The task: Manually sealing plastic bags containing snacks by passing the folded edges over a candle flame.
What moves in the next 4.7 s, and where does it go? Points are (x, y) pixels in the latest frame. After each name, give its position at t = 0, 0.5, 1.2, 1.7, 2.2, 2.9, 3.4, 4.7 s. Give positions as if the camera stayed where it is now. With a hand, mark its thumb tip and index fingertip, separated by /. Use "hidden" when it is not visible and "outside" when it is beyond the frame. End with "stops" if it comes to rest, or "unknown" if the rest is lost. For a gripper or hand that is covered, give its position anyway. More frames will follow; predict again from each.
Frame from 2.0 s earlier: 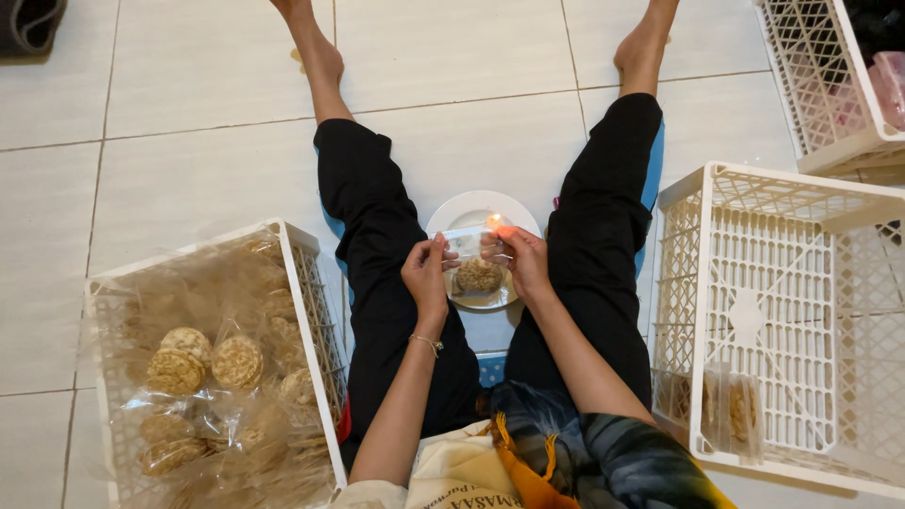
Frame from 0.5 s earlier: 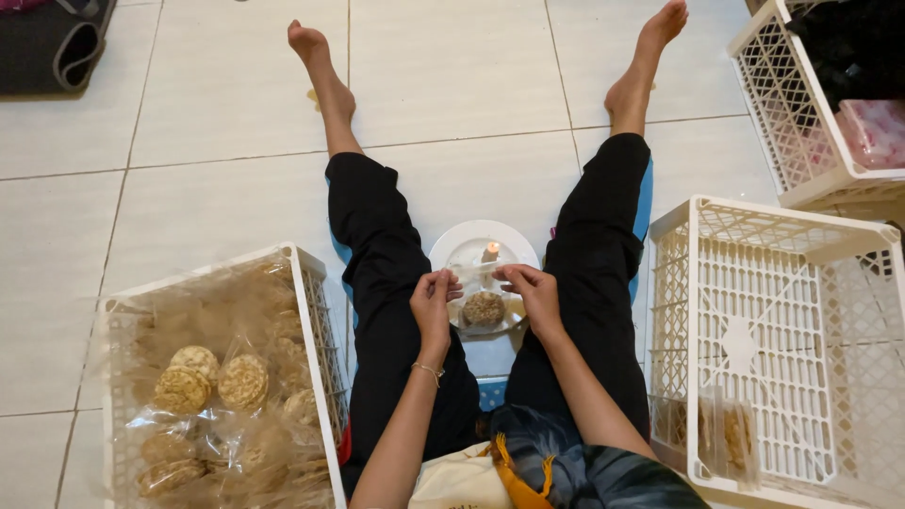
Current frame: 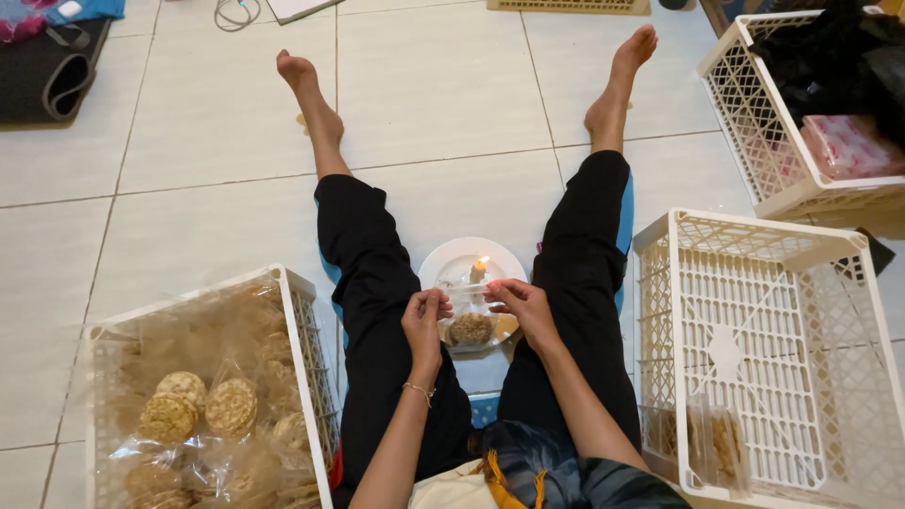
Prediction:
left hand: (434, 291)/(439, 292) (437, 290)/(443, 294) (438, 294)/(444, 298) (439, 295)/(445, 299) (443, 295)/(448, 299) (448, 296)/(453, 301) (452, 297)/(448, 287) (441, 287)/(435, 281)
right hand: (492, 286)/(489, 285) (491, 288)/(491, 286) (494, 294)/(506, 269) (496, 297)/(508, 272) (489, 301)/(497, 276) (488, 300)/(488, 293) stops

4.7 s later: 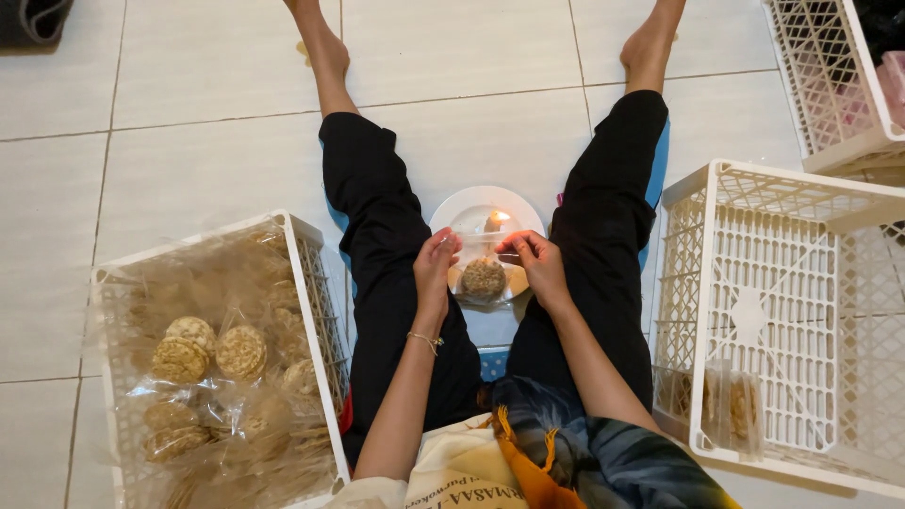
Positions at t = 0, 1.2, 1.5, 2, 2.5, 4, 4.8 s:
left hand: (454, 237)/(448, 230) (445, 229)/(445, 240) (444, 229)/(445, 240) (447, 229)/(448, 239) (449, 229)/(451, 238) (448, 230)/(449, 242) (453, 237)/(456, 249)

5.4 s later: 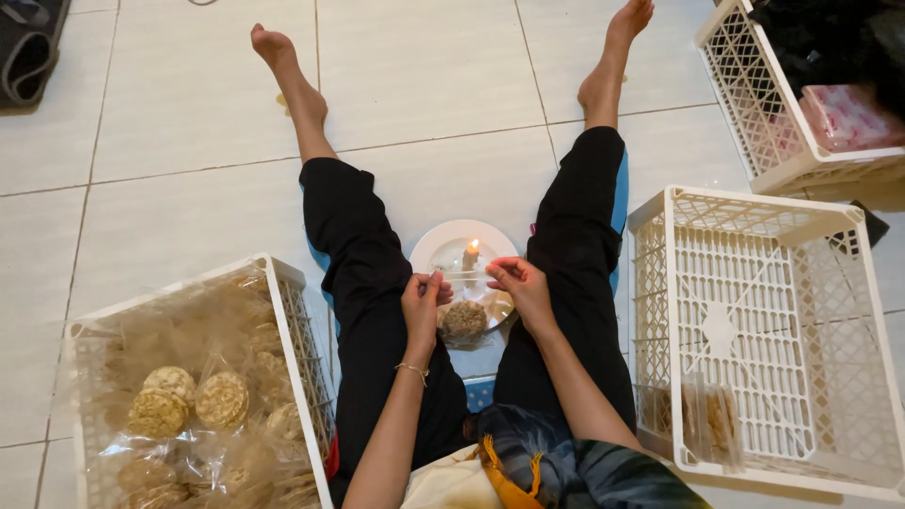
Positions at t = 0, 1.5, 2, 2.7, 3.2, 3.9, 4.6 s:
clear plastic bag of round crackers: (464, 311) (469, 313) (471, 312) (477, 308) (471, 312) (470, 304) (463, 293)
left hand: (438, 271)/(439, 284) (449, 273)/(450, 285) (451, 273)/(452, 283) (452, 273)/(452, 275) (448, 274)/(448, 276) (442, 270)/(442, 271) (436, 258)/(436, 261)

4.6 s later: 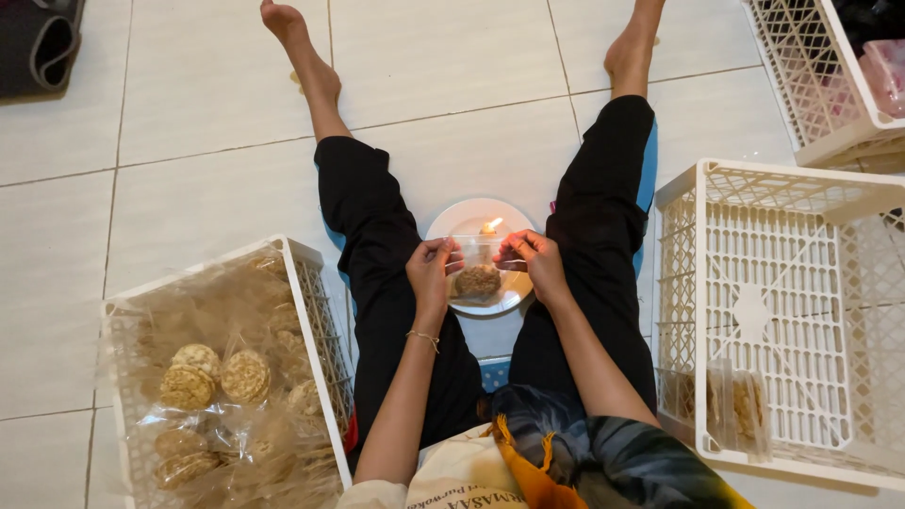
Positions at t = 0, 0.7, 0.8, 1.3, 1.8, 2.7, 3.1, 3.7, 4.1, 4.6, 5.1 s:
clear plastic bag of round crackers: (477, 274) (472, 267) (472, 268) (471, 266) (472, 268) (478, 274) (479, 280) (476, 295) stops
left hand: (449, 238)/(449, 241) (445, 232)/(444, 233) (445, 230)/(444, 232) (445, 230)/(444, 233) (447, 231)/(447, 234) (451, 240)/(451, 243) (448, 248)/(449, 252) (458, 257)/(459, 259) (462, 262)/(462, 266) (467, 268)/(466, 270) (466, 260)/(466, 262)
right hand: (511, 232)/(505, 244) (507, 231)/(501, 241) (508, 229)/(501, 240) (508, 229)/(502, 239) (511, 229)/(504, 239) (515, 235)/(509, 247) (508, 240)/(503, 249) (486, 264)/(489, 257) (488, 270)/(491, 251) (496, 276)/(497, 249) (500, 274)/(501, 247)

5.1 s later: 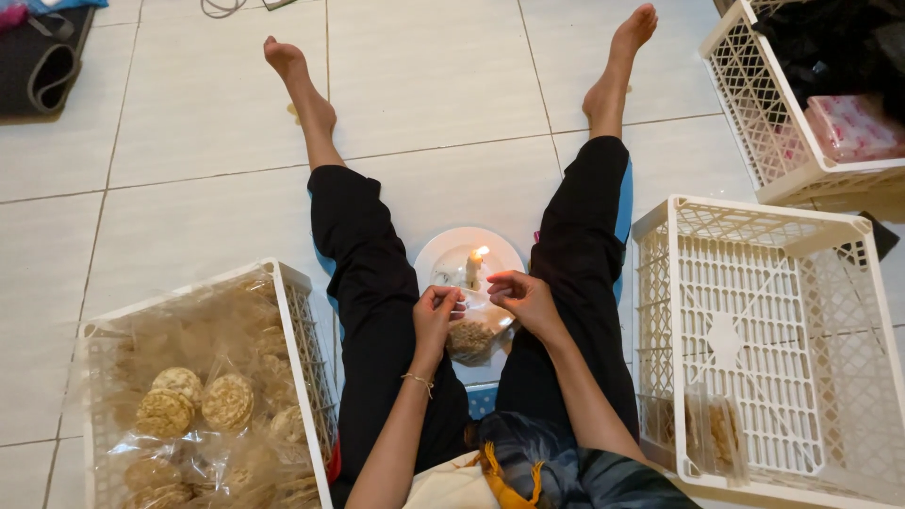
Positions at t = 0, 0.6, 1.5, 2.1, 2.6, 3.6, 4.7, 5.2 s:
clear plastic bag of round crackers: (471, 328) (469, 314) (463, 293) (461, 291) (461, 290) (471, 291) (476, 293) (471, 319)
left hand: (457, 290)/(457, 293) (444, 280)/(444, 284) (435, 262)/(434, 268) (433, 259)/(434, 265) (434, 259)/(434, 263) (445, 256)/(444, 260) (454, 259)/(452, 263) (443, 285)/(443, 290)
right hand: (489, 303)/(489, 278) (495, 286)/(488, 292) (494, 261)/(482, 273) (492, 256)/(481, 269) (492, 256)/(481, 268) (504, 256)/(494, 268) (511, 259)/(501, 271) (492, 282)/(488, 281)

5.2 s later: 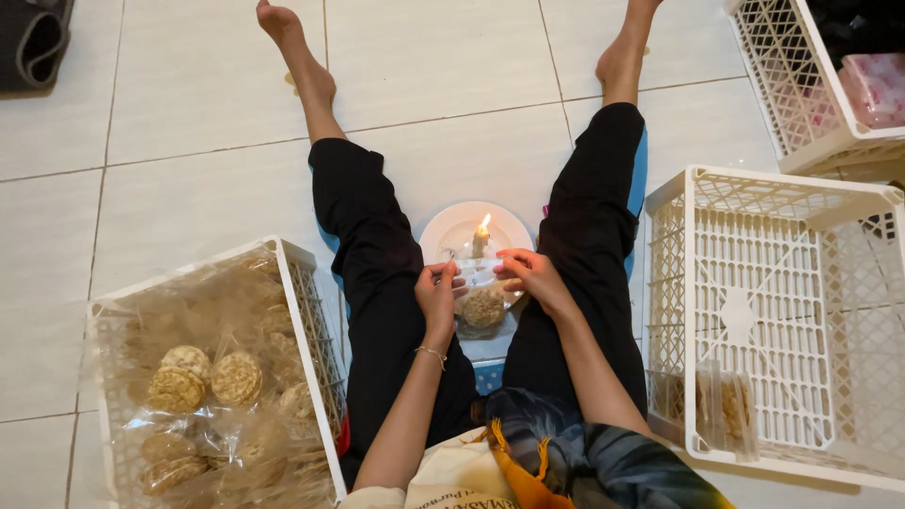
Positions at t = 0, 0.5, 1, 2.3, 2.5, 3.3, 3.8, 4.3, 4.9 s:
left hand: (450, 262)/(451, 266) (460, 260)/(461, 263) (470, 264)/(469, 267) (483, 266)/(481, 261) (485, 268)/(485, 262) (481, 267)/(477, 263) (481, 269)/(479, 272) (463, 264)/(464, 269) (461, 258)/(462, 265)
right hand: (502, 259)/(498, 257) (499, 264)/(501, 261) (496, 275)/(499, 248) (495, 277)/(492, 271) (494, 277)/(492, 272) (489, 273)/(488, 274) (490, 271)/(490, 270) (496, 272)/(495, 270) (501, 262)/(501, 265)

